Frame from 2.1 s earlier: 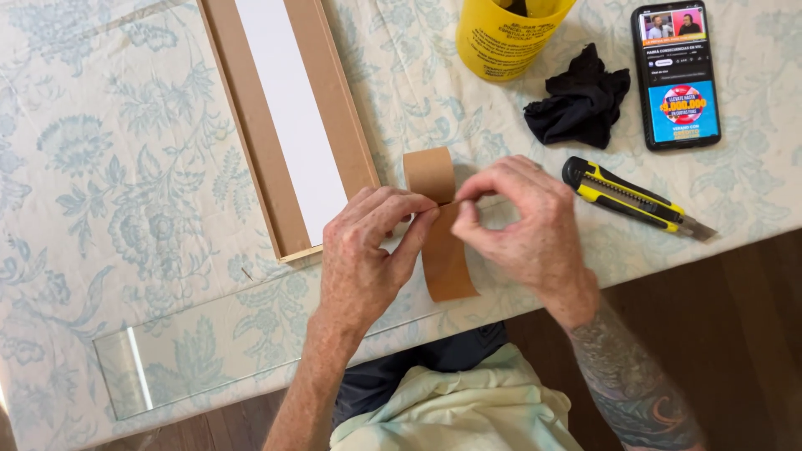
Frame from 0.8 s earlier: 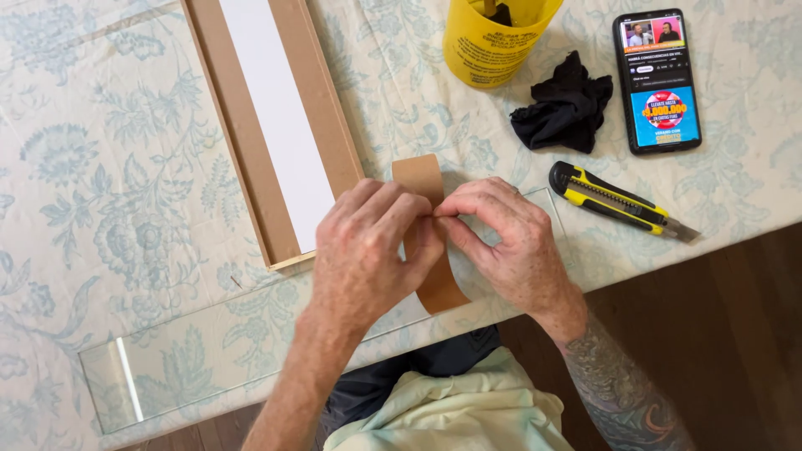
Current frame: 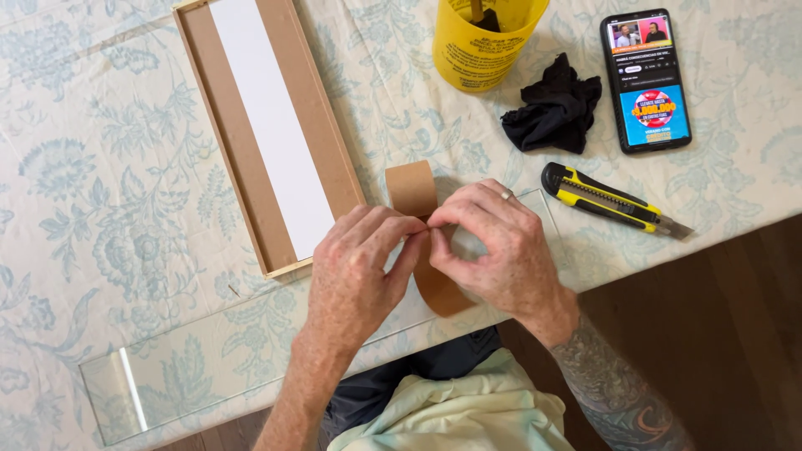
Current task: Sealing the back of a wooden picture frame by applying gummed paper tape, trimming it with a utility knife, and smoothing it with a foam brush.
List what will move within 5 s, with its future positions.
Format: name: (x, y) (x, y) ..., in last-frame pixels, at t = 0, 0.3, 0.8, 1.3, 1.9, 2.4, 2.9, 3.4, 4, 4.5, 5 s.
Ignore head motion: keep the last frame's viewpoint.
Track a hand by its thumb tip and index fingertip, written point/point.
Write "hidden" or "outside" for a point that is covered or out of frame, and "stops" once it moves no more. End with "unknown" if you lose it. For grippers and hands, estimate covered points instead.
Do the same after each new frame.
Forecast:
brown paper tape strip: (435, 278) (426, 275) (428, 283) (419, 276) (432, 274) (421, 264) (418, 257) (427, 255) (425, 253) (429, 249) (422, 252)
yellow and black utility knife: (612, 200) (612, 200) (612, 200) (612, 200) (604, 203) (709, 195) (580, 167) (542, 163) (567, 148) (550, 162) (540, 162)
left hand: (423, 230)/(420, 232) (418, 231)/(414, 231) (419, 228)/(420, 234) (409, 231)/(416, 232) (398, 240)/(405, 237) (400, 231)/(401, 214) (406, 224)/(402, 201) (420, 227)/(411, 204) (424, 227)/(413, 198) (423, 235)/(409, 197) (419, 233)/(408, 198)
right hand: (438, 222)/(435, 224) (454, 222)/(450, 225) (429, 231)/(428, 229) (424, 228)/(425, 230) (582, 209)/(580, 172) (646, 184)/(673, 177) (541, 185)/(547, 162) (498, 180)/(500, 165) (543, 146)/(535, 143) (517, 168)/(512, 165) (508, 168)/(506, 163)

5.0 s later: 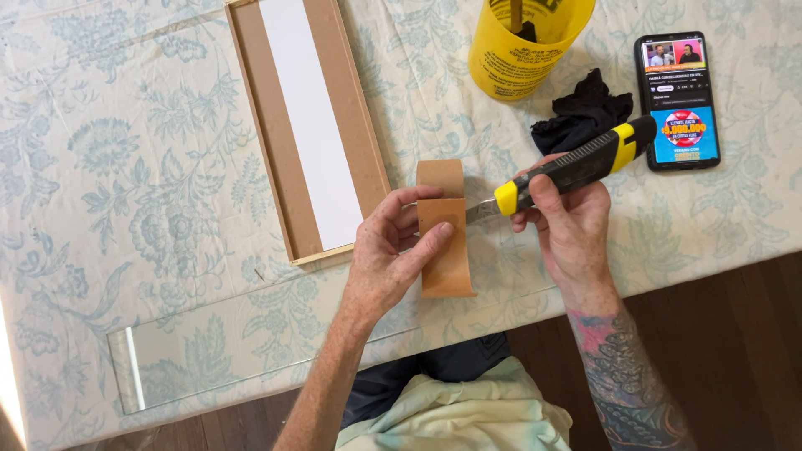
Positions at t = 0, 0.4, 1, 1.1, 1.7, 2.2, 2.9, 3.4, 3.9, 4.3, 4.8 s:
brown paper tape strip: (445, 249) (447, 250) (448, 253) (449, 255) (450, 257) (453, 251) (451, 254) (451, 250) (450, 261) (446, 236) (402, 261)
yellow and black utility knife: (568, 170) (550, 161) (554, 164) (562, 164) (555, 167) (553, 171) (555, 174) (556, 171) (696, 166) (641, 210) (632, 213)
left hand: (444, 231)/(435, 196) (451, 228)/(440, 190) (455, 231)/(445, 191) (453, 232)/(445, 195) (449, 233)/(440, 197) (453, 230)/(446, 197) (451, 232)/(444, 205) (453, 227)/(446, 202) (451, 232)/(443, 205) (445, 203)/(447, 162) (384, 226)/(387, 198)
right hand: (537, 173)/(534, 169) (516, 169)/(516, 162) (520, 173)/(520, 166) (532, 172)/(532, 163) (527, 171)/(521, 166) (525, 176)/(522, 167) (527, 177)/(526, 167) (524, 174)/(525, 164) (694, 162)/(674, 138) (627, 233)/(623, 180) (485, 196)/(472, 156)

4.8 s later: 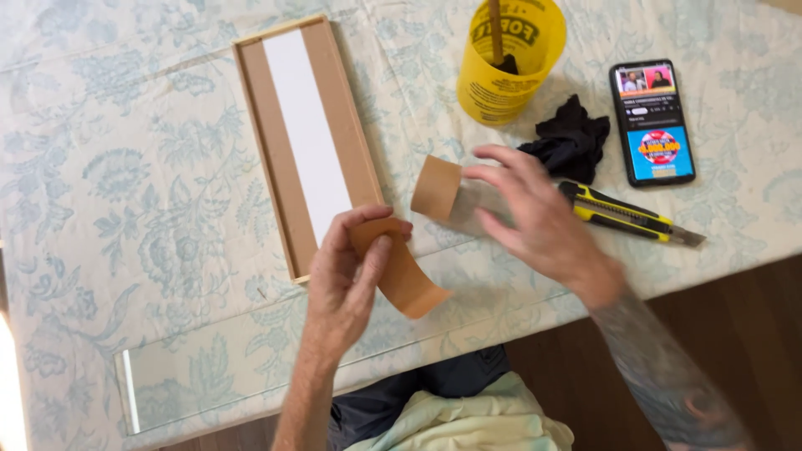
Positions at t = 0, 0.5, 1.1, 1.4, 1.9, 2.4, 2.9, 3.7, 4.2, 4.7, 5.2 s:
brown paper tape roll: (436, 188) (402, 193) (411, 143) stops
brown paper tape strip: (402, 273) (376, 304) (366, 323) (356, 321) (405, 268) (433, 316) (419, 245) (442, 366) (468, 348) (367, 316) (355, 319)
left hand: (384, 240)/(387, 215) (348, 272)/(343, 234) (346, 305)/(322, 263) (314, 301)/(279, 252) (323, 295)/(321, 251) (350, 273)/(367, 270) (334, 305)/(323, 307) (386, 311)/(405, 298) (345, 352)/(356, 349) (293, 364)/(289, 364) (378, 261)/(336, 187)
right hand: (479, 212)/(465, 174) (424, 174)/(405, 162) (419, 125)/(435, 119) (408, 144)/(404, 143) (379, 281)/(373, 245) (391, 304)/(395, 280) (463, 243)/(454, 243) (410, 334)/(417, 334) (436, 335)/(432, 323) (376, 338)/(364, 301) (484, 158)/(489, 134)

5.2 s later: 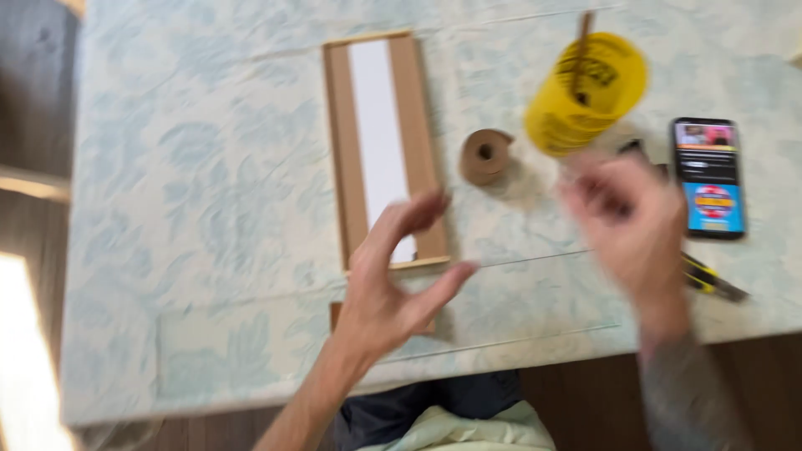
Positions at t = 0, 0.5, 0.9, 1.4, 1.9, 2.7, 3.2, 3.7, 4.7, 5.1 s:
foam brush with wooden handle: (581, 63) (589, 76) (623, 64) (621, 70) (759, 92) (391, 330) (380, 325) (410, 322) (465, 332) (346, 358)
yellow plastic cup: (585, 93) (578, 109) (594, 117) (591, 111) (573, 113) stops
left hand: (473, 265)/(444, 191) (584, 146)/(577, 45) (585, 152)/(587, 51) (597, 139)/(581, 49) (577, 141)/(524, 47) (336, 331)/(333, 320) (332, 333)/(333, 322) (331, 333)/(334, 320) (332, 331)/(333, 320) (317, 338)/(336, 316)
right hand: (565, 187)/(574, 165) (570, 69)/(595, 75) (609, 70)/(643, 61) (610, 74)/(616, 54) outside (401, 328)/(408, 319) (384, 324)/(389, 315) (413, 321)/(418, 314) (526, 337)/(523, 316) (354, 362)/(358, 349)

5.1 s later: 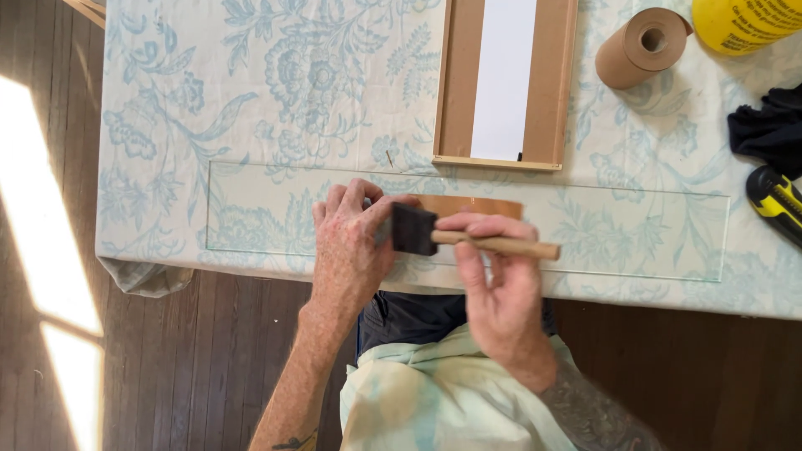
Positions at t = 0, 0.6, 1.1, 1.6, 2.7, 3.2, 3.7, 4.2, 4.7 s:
brown paper tape strip: (464, 210) (465, 217) (467, 219) (461, 220) (462, 220) (468, 220) (424, 223) (451, 220) (456, 220)
foam brush with wooden handle: (464, 238) (500, 229) (637, 232) (462, 204) (518, 228) (668, 181) (412, 211) (432, 197) (428, 197)
left hand: (388, 220)/(415, 200) (411, 214)/(413, 202) (410, 217)/(413, 202) (408, 214)/(409, 204) (405, 217)/(409, 205) (447, 237)/(452, 232) (544, 287)/(499, 244) (537, 289)/(497, 227) (534, 290)/(496, 233)
right hand: (464, 246)/(472, 232) (491, 234)/(509, 227) (636, 228)/(647, 223) (448, 212)/(456, 205) (501, 242)/(505, 222) (634, 178)/(665, 157) (418, 238)/(428, 214) (429, 219)/(423, 197) (419, 221)/(421, 195)

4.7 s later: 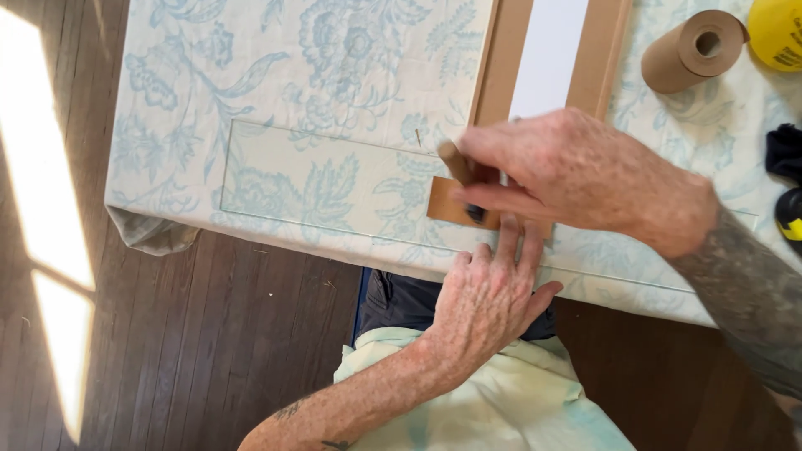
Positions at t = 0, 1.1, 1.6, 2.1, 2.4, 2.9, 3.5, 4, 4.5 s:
brown paper tape strip: (484, 207) (548, 220) (564, 234) (583, 234) (544, 210) (542, 173) (540, 131) stops
foam brush with wooden handle: (462, 178) hidden outside hidden hidden hidden hidden hidden hidden
left hand: (556, 286)/(526, 224) (547, 265)/(561, 255) (560, 252)/(572, 258) (556, 249)/(569, 232) (540, 249)/(502, 167) (467, 185)/(454, 130) (486, 125)/(484, 71) (482, 118)/(488, 77) (477, 117)/(493, 79)

